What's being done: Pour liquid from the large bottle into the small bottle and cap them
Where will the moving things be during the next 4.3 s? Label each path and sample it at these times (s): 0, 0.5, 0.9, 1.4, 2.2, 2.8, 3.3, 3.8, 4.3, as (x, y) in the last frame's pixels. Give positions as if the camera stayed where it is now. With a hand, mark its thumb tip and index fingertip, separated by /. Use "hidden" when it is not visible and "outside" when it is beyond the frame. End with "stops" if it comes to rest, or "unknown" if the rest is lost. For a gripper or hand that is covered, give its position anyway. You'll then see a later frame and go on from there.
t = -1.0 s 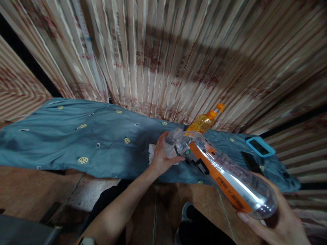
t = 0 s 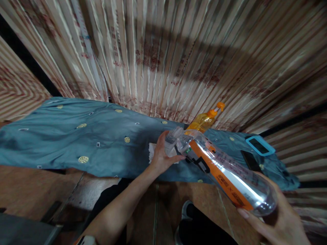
right hand: (238, 198)/(248, 175) (235, 196)/(246, 172) (236, 197)/(246, 172) (239, 198)/(250, 170) (239, 202)/(251, 170) (236, 201)/(251, 170) (235, 202)/(253, 169) (237, 203)/(251, 170) (237, 201)/(250, 171)

